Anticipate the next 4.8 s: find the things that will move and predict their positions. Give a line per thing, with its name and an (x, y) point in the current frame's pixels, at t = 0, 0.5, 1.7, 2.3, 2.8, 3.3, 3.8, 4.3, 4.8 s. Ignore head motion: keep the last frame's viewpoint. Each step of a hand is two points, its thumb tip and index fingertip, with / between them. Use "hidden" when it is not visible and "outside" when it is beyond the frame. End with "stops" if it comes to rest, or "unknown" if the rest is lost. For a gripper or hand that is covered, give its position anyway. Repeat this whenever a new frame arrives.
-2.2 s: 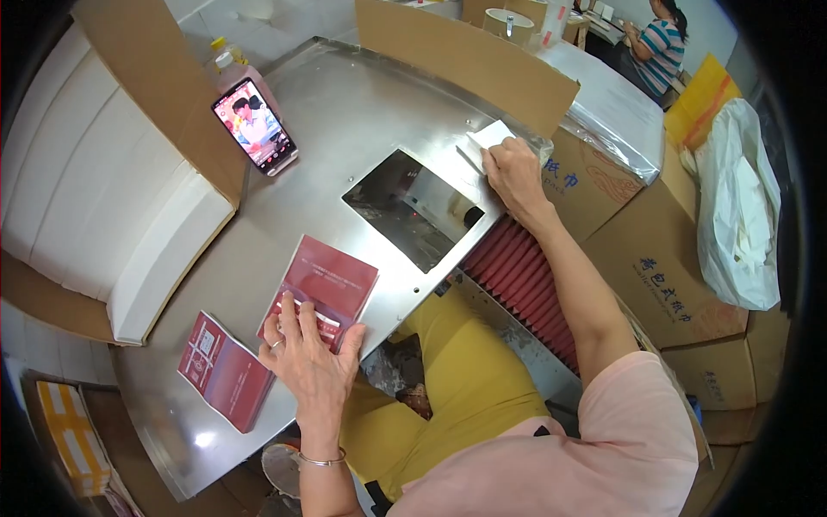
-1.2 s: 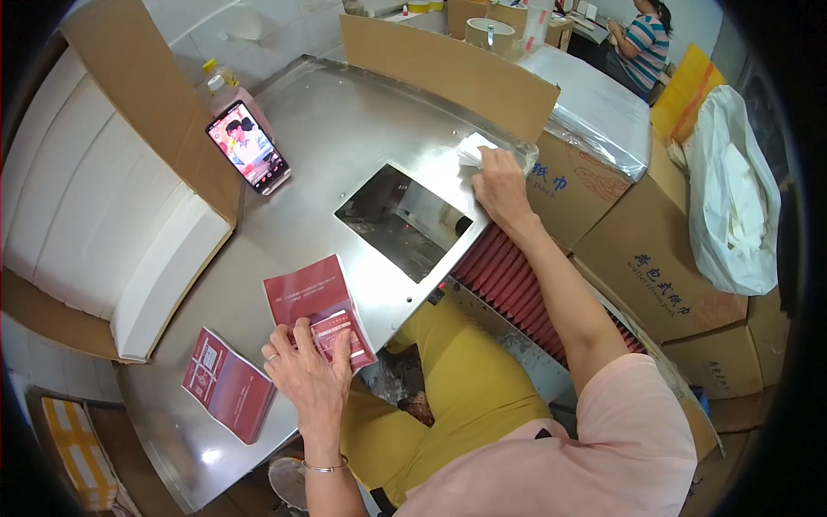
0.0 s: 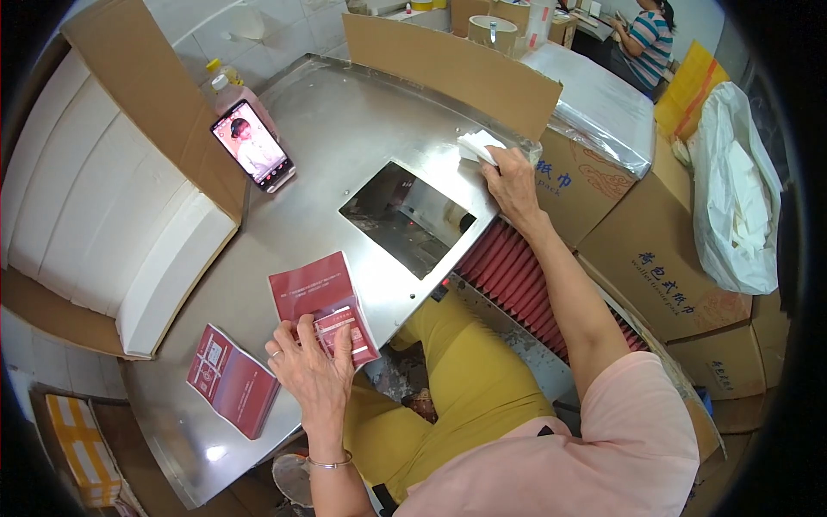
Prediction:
red tissue pouch: (322, 309) (322, 307) (308, 319) (308, 319) (319, 316) (323, 303) (385, 224) hidden hidden
small bunch of white tissues: (479, 147) (478, 151) (367, 326) (375, 357) (372, 263) (351, 328) hidden hidden hidden
left hand: (342, 329)/(308, 318) (338, 327)/(302, 315) (346, 334)/(328, 302) (351, 344)/(356, 351) (328, 324)/(311, 311) (360, 356)/(316, 317) (355, 374)/(340, 344) (169, 333)/(144, 323) unknown
right hand: (487, 164)/(484, 150) (494, 164)/(489, 144) (368, 325)/(361, 306) (361, 331)/(370, 346) (384, 295)/(370, 280) (363, 351)/(342, 338) (410, 230)/(419, 230) (198, 257)/(199, 219) (61, 113)/(82, 48)

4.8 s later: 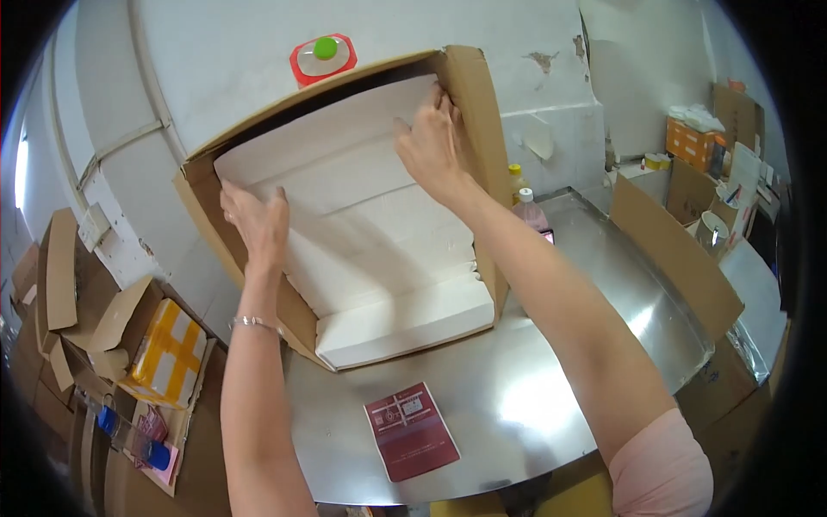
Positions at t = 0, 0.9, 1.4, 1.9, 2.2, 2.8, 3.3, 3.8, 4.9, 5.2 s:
stack of white tissues: (329, 136) (316, 137) (479, 311) (512, 339) (516, 335) (498, 345) (491, 349) (559, 307) (629, 260) (629, 260)
stack of white tissues: hidden hidden hidden (664, 282) (664, 289) (664, 289) (664, 289) (663, 289) (680, 336) (677, 347)
stack of white tissues: hidden hidden hidden hidden hidden (625, 277) (663, 305) stops
stack of white tissues: hidden hidden hidden hidden hidden hidden (565, 300) (649, 278) stops
red tissue pouch: hidden hidden hidden hidden hidden hidden hidden hidden (437, 424) (414, 418)
left hand: (274, 191)/(226, 178) (260, 166)/(225, 149) (413, 378)/(374, 353) (450, 368)/(414, 352) (464, 354)/(440, 333) (470, 346)/(441, 339) (506, 356)/(464, 332) (554, 304)/(551, 307) (540, 410)/(546, 387) (404, 428)/(390, 405)
right hand: (389, 126)/(432, 83) (374, 120)/(402, 82) (560, 320)/(589, 285) (647, 324)/(646, 298) (556, 359)/(563, 315) (606, 326)/(603, 304) (566, 332)/(580, 302) (664, 285)/(672, 275) (670, 348)/(679, 337) (669, 335)/(671, 338)

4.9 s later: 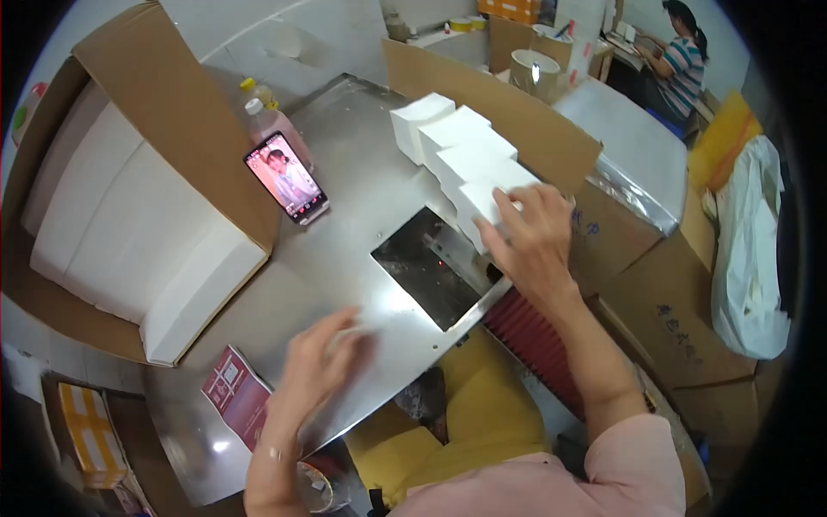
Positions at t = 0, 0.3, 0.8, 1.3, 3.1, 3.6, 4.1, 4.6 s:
stack of white tissues: (494, 207) (485, 236) stops
red tissue pouch: (240, 396) (243, 388) (278, 384) (368, 323) (425, 277) (463, 264) hidden hidden
red tissue pouch: hidden hidden hidden (241, 397) (241, 397) (248, 395) (387, 331) (364, 343)
small bunch of white tissues: hidden hidden hidden hidden hidden (507, 179) (387, 356) (362, 332)
left hand: (349, 339)/(346, 310) (250, 397)/(229, 380) (287, 389)/(284, 387) (397, 363)/(356, 329) (323, 406)/(326, 401) (251, 409)/(248, 405) (399, 375)/(382, 346) (378, 362)/(357, 333)
right hand: (498, 219)/(506, 204) (492, 202)/(498, 205) (514, 209)/(508, 184) (377, 351)/(369, 339) (440, 278)/(438, 274) (495, 200)/(506, 209) (423, 350)/(402, 336) (478, 242)/(481, 230)

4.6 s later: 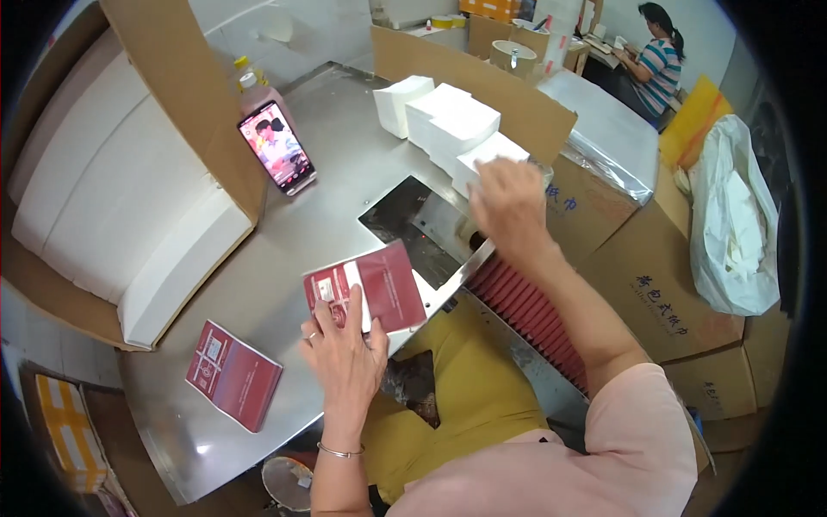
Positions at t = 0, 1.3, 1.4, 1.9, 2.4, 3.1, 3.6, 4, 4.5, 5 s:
red tissue pouch: (366, 292) (434, 226) (434, 226) hidden hidden hidden hidden hidden hidden hidden
red tissue pouch: (234, 375) (234, 375) (234, 359) (359, 305) (380, 276) (389, 295) (400, 245) (454, 224) hidden hidden
red tissue pouch: hidden hidden hidden (237, 372) (237, 372) (237, 372) (237, 372) (236, 361) (396, 299) (358, 294)
small bunch of white tissues: hidden hidden (501, 154) (504, 151) (372, 267) hidden hidden hidden hidden hidden
small bunch of white tissues: hidden hidden hidden hidden hidden hidden hidden (504, 154) (420, 220) (342, 293)
left hand: (373, 326)/(352, 295) (274, 383)/(266, 370) (237, 391)/(227, 377) (372, 330)/(367, 310) (392, 326)/(348, 278) (390, 327)/(382, 301) (372, 353)/(356, 308) (238, 392)/(230, 379) (401, 336)/(389, 310) (365, 327)/(342, 296)
right hand: (473, 200)/(475, 189) (455, 212)/(459, 206) (485, 179)/(494, 173) (506, 173)/(501, 160) (375, 317)/(370, 304) (492, 190)/(486, 171) (401, 244)/(401, 235) (485, 182)/(492, 180) (448, 257)/(435, 237) (446, 238)/(443, 222)

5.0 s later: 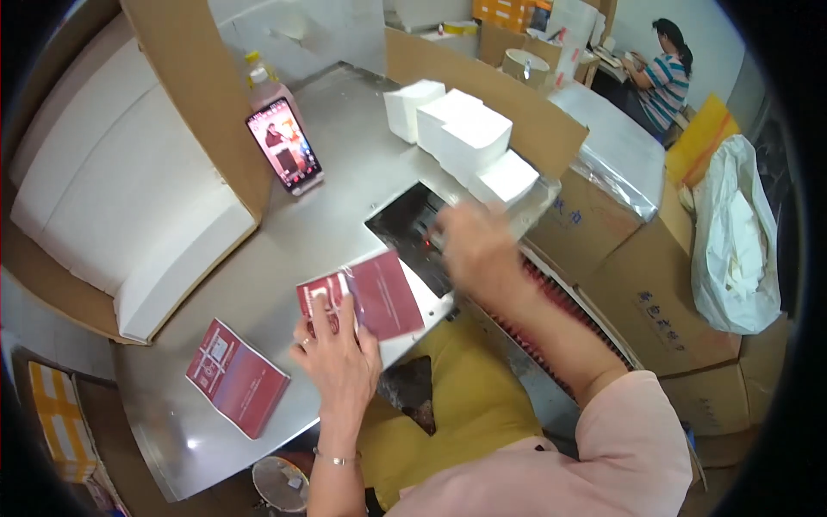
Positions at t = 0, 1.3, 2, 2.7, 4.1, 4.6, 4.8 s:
red tissue pouch: (362, 299) (448, 232) hidden hidden hidden hidden hidden
red tissue pouch: (238, 377) (238, 365) (390, 292) (359, 297) (461, 234) hidden hidden
red tissue pouch: hidden hidden (242, 374) (242, 374) (240, 365) (402, 306) (366, 296)
small bunch of white tissues: hidden hidden hidden hidden (517, 176) (456, 207) (383, 305)
left hand: (368, 331)/(347, 300) (262, 390)/(253, 377) (388, 348)/(369, 307) (374, 321)/(341, 295) (243, 396)/(232, 380) (400, 345)/(395, 315) (397, 346)/(363, 298)
right hand: (452, 247)/(451, 230) (469, 218)/(474, 210) (404, 343)/(390, 331) (502, 196)/(508, 201) (499, 199)/(509, 197) (477, 238)/(463, 219) (397, 330)/(384, 314)

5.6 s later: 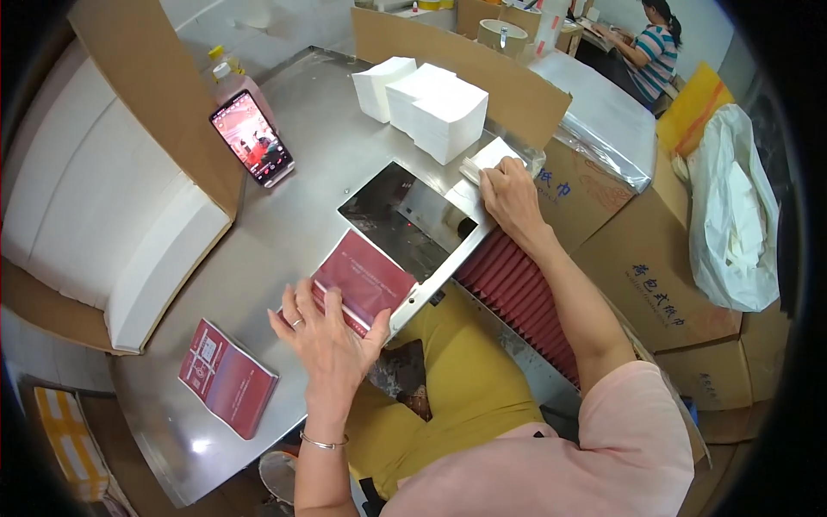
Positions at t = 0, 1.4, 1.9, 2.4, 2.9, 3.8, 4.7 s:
stack of white tissues: (490, 162) (493, 153) (434, 107) hidden hidden hidden hidden
stack of white tissues: (450, 120) (450, 120) (450, 120) (450, 120) (450, 120) (466, 151) (477, 150)
red tissue pouch: (358, 284) (429, 217) hidden hidden hidden hidden hidden
red tissue pouch: (227, 377) (225, 348) (228, 346) (353, 302) (329, 282) (350, 297) (388, 230)
left hand: (377, 314)/(338, 287) (231, 370)/(219, 359) (230, 365)/(226, 363) (367, 327)/(363, 318) (365, 322)/(315, 281) (381, 327)/(340, 305) (357, 356)/(349, 330)
right hand: (484, 180)/(486, 180) (508, 153)/(510, 150) (444, 119)/(443, 113) (456, 128)/(446, 111) (347, 311)/(340, 303) (460, 150)/(466, 146) (398, 237)/(398, 233)

